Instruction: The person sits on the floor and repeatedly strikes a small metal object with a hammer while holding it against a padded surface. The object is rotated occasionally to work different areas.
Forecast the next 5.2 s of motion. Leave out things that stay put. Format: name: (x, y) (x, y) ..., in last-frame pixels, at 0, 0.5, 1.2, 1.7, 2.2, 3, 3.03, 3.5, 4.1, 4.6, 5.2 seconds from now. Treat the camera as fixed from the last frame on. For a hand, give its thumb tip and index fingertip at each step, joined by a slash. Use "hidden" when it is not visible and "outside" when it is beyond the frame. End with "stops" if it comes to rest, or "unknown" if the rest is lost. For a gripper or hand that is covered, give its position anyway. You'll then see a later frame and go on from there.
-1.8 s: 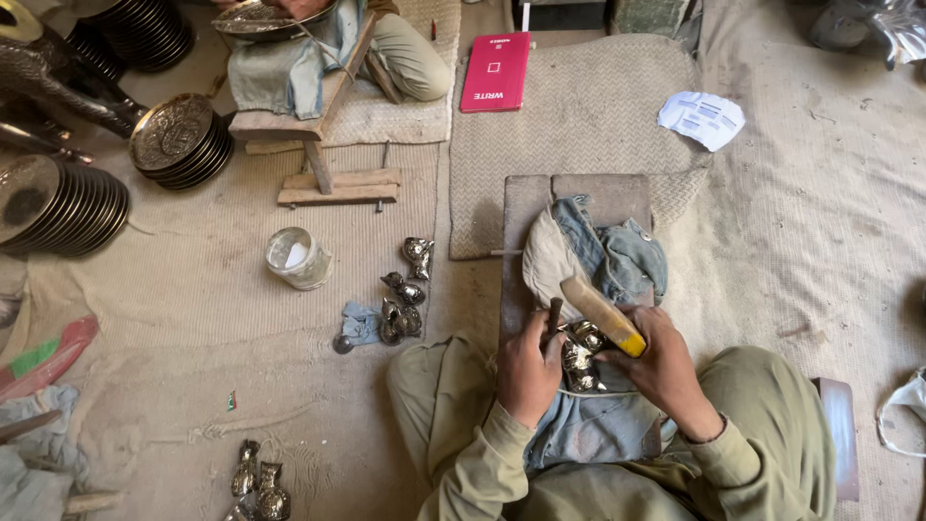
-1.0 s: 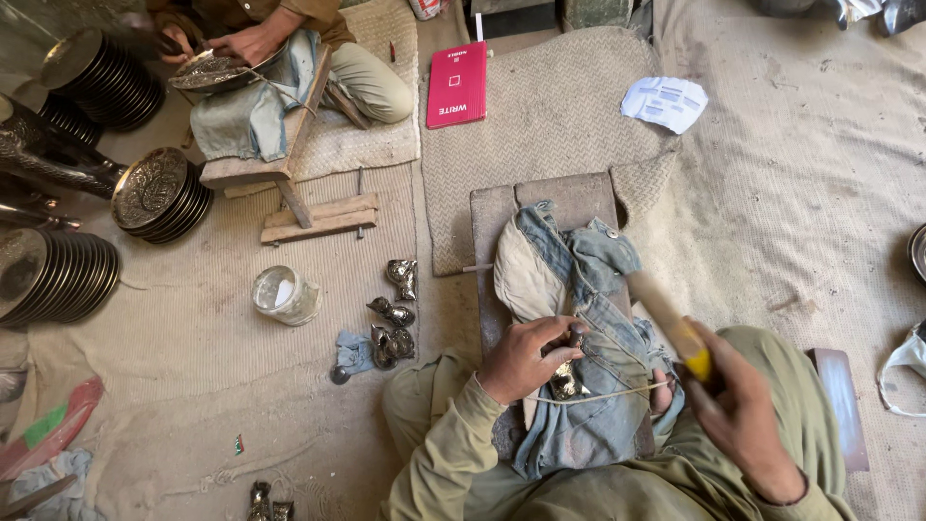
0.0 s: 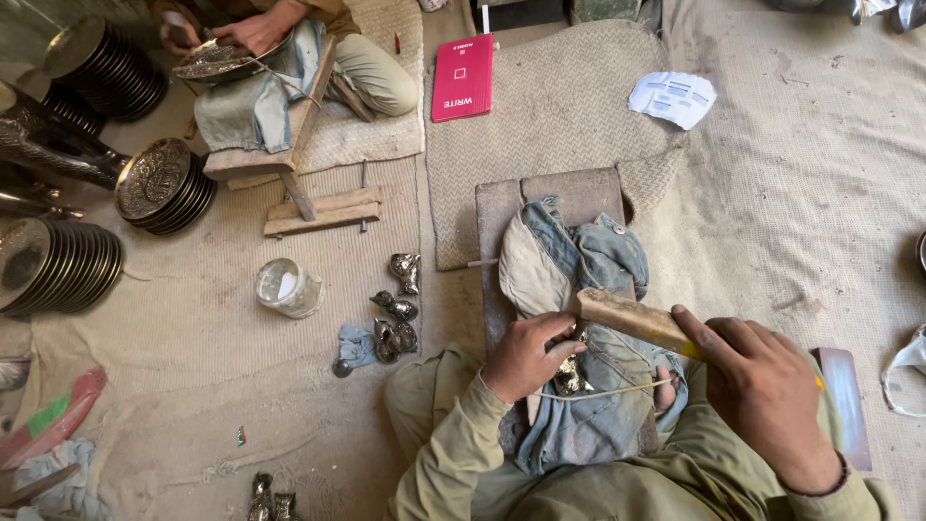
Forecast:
wooden mallet stick with yellow handle: (680, 339) (675, 320) (664, 307) (650, 309) (648, 304) (644, 301) (644, 304) (646, 302) (634, 284) stops
small steel chisel: (573, 329) (570, 319) (565, 325) (558, 327) (556, 322) (553, 321) (552, 324) (546, 315) (543, 314) stops
left hand: (586, 346)/(576, 324) (580, 343)/(573, 316) (576, 344)/(576, 313) (573, 338)/(564, 317) (571, 336)/(566, 313) (566, 336)/(559, 315) (566, 336)/(559, 316) (560, 332)/(554, 304) (558, 330)/(552, 304) (556, 328)/(550, 307) (554, 325)/(544, 304)
right hand: (713, 361)/(680, 316) (704, 343)/(683, 291) (688, 324)/(666, 278) (695, 326)/(648, 285) (687, 318)/(644, 279) (684, 319)/(634, 280) (680, 318)/(639, 276) (684, 317)/(639, 276) (672, 293)/(634, 259) (664, 289)/(634, 247) (672, 296)/(628, 257)

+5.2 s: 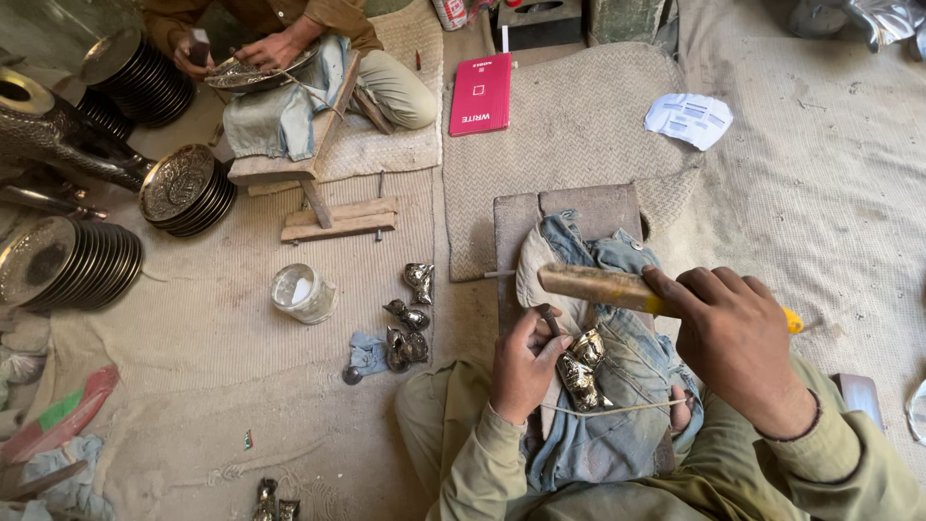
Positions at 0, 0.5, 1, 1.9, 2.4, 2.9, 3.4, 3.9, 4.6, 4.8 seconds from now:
wooden mallet stick with yellow handle: (651, 297) (644, 283) (638, 297) (650, 319) (703, 341) (693, 292) (693, 275) (691, 284) (681, 294) (680, 296)
small steel chisel: (553, 323) (551, 323) (551, 324) (552, 331) (572, 304) (602, 286) stops
left hand: (568, 335)/(559, 314) (569, 338)/(557, 319) (568, 339)/(556, 319) (565, 343)/(554, 337) (586, 318)/(579, 299) (609, 312)/(602, 267) (606, 316)/(598, 274) (605, 318)/(595, 279) stops
right hand: (691, 310)/(646, 269) (674, 295)/(648, 248) (666, 302)/(633, 264) (693, 340)/(645, 294) (667, 359)/(677, 338) (680, 319)/(693, 296) (690, 303)/(697, 282) (683, 312)/(685, 287) (683, 313)/(683, 291) (681, 320)/(677, 298)

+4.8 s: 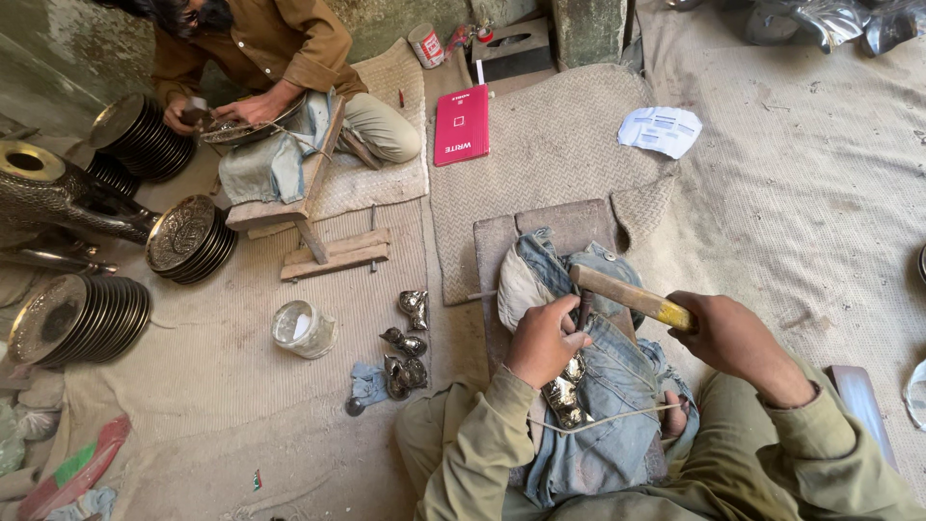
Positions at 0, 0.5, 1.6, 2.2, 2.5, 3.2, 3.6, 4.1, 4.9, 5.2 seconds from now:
wooden mallet stick with yellow handle: (663, 308) (671, 299) (667, 316) (671, 325) (675, 314) (671, 327) (683, 313) (639, 387) (609, 387) (626, 372)
small steel chisel: (584, 311) (585, 319) (584, 321) (582, 330) (581, 330) (578, 330) (579, 333) (548, 320) (554, 343) (570, 333)
left hand: (590, 340)/(581, 301) (590, 340)/(583, 309) (590, 349)/(583, 314) (591, 351)/(584, 324) (589, 352)/(584, 326) (586, 354)/(582, 328) (586, 356)/(583, 329) (554, 323)/(553, 308) (564, 343)/(575, 325) (578, 336)/(579, 323)
right hand: (666, 332)/(661, 310) (669, 323)/(672, 299) (666, 340)/(664, 319) (680, 339)/(672, 320) (687, 331)/(678, 305) (687, 340)/(681, 317) (679, 335)/(680, 314) (611, 425)/(623, 407) (600, 404)/(616, 391) (603, 404)/(606, 380)

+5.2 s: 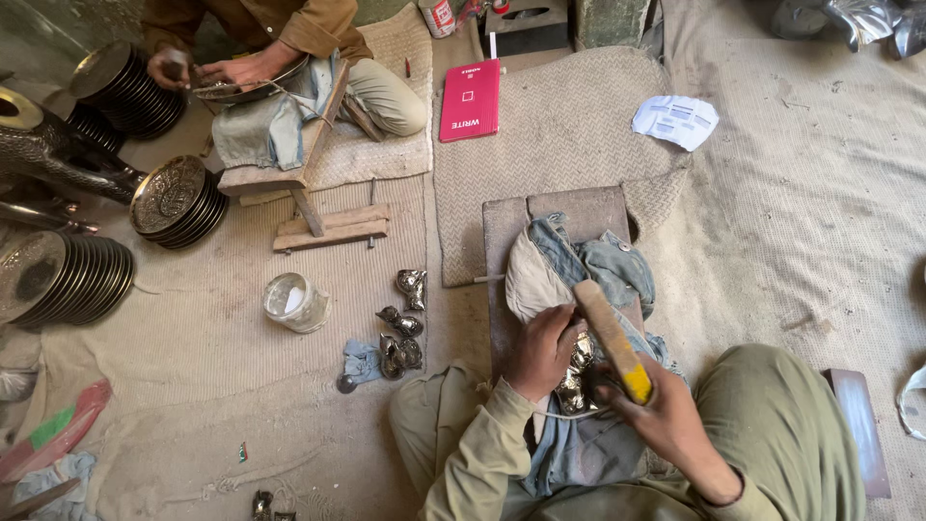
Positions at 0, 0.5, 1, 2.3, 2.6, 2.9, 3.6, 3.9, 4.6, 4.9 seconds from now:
wooden mallet stick with yellow handle: (625, 363) (678, 385) (685, 370) (668, 360) (675, 358) (685, 345) (674, 347) (685, 348) (676, 350) (645, 355)
small steel chisel: (572, 321) (583, 353) (592, 351) (579, 350) (577, 348) (584, 343) (583, 340) (588, 336) (584, 339) (531, 326)
left hand: (580, 325)/(581, 312) (593, 370)/(594, 343) (593, 370)/(595, 341) (594, 364)/(596, 336) (592, 361)/(595, 331) (589, 360)/(594, 331) (592, 356)/(592, 329) (591, 355)/(593, 329) (588, 352)/(589, 328) (548, 333)/(545, 315)
right hand: (600, 394)/(604, 371) (637, 399)/(649, 382) (688, 384)/(692, 351) (688, 375)/(679, 347) (683, 378)/(675, 341) (691, 369)/(693, 330) (690, 370)/(684, 335) (685, 361)/(687, 337) (694, 372)/(688, 339) (630, 387)/(630, 363)

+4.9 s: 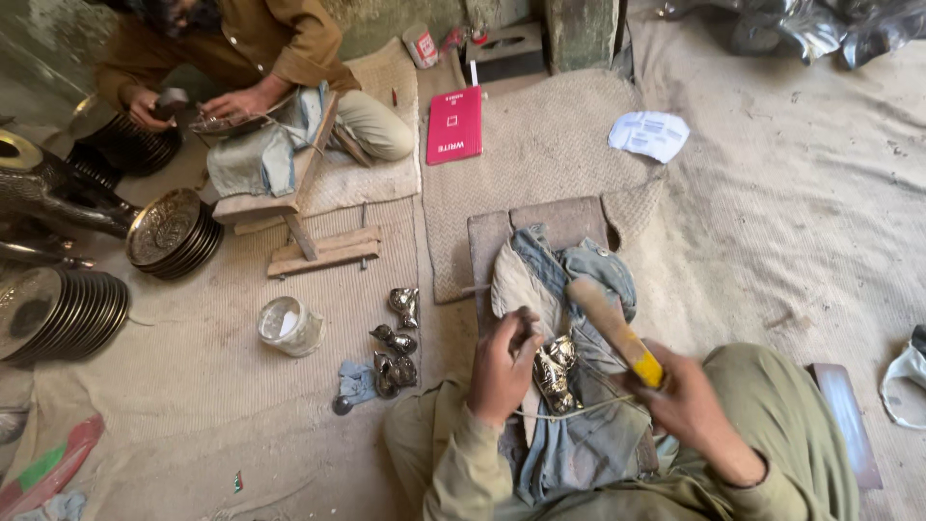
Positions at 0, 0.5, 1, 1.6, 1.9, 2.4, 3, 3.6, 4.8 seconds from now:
wooden mallet stick with yellow handle: (635, 355) (613, 366) (622, 374) (608, 373) (600, 382) (661, 368) (675, 369) (672, 362) (666, 361)
small steel chisel: (522, 329) (522, 333) (533, 342) (536, 348) (533, 346) (562, 358) (558, 366) stops
left hand: (539, 335)/(535, 318) (533, 343)/(536, 328) (538, 348)/(539, 331) (543, 354)/(545, 335) (539, 348)/(539, 331) (577, 368)/(568, 348) (583, 373)/(577, 348) (581, 370)/(572, 353) (575, 364)/(569, 350)
right hand: (622, 386)/(622, 364) (587, 399)/(581, 369) (593, 406)/(588, 374) (589, 413)/(598, 390) (586, 411)/(603, 394) (623, 391)/(631, 380) (693, 390)/(683, 349) (703, 384)/(695, 347) (674, 397)/(663, 344)

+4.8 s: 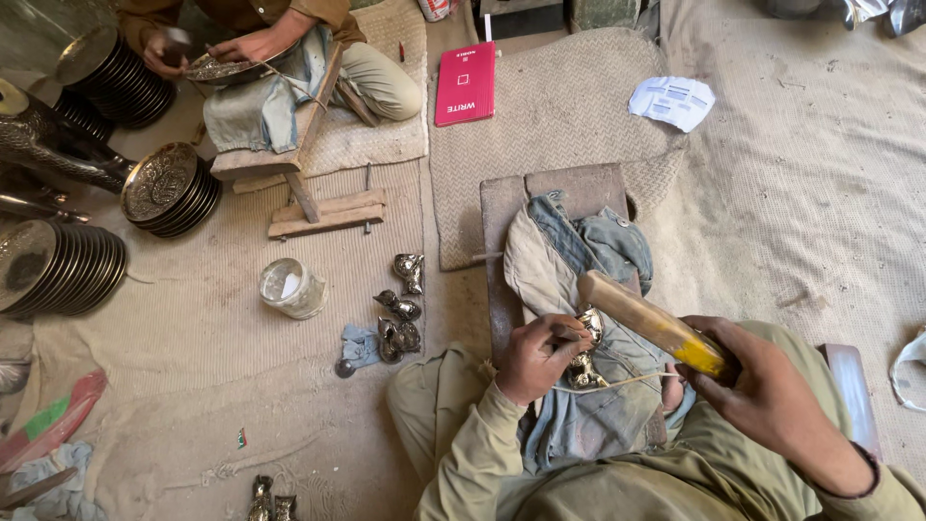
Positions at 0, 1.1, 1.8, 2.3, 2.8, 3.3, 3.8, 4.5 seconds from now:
wooden mallet stick with yellow handle: (680, 340) (690, 341) (692, 348) (718, 349) (694, 347) (689, 337) (704, 324) (707, 327)
right hand: (687, 376)/(677, 322) (726, 358)/(687, 313) (724, 364)/(690, 315) (722, 362)/(715, 302) (733, 362)/(687, 318) (715, 368)/(695, 310) (733, 341)/(709, 297) (746, 344)/(704, 301)

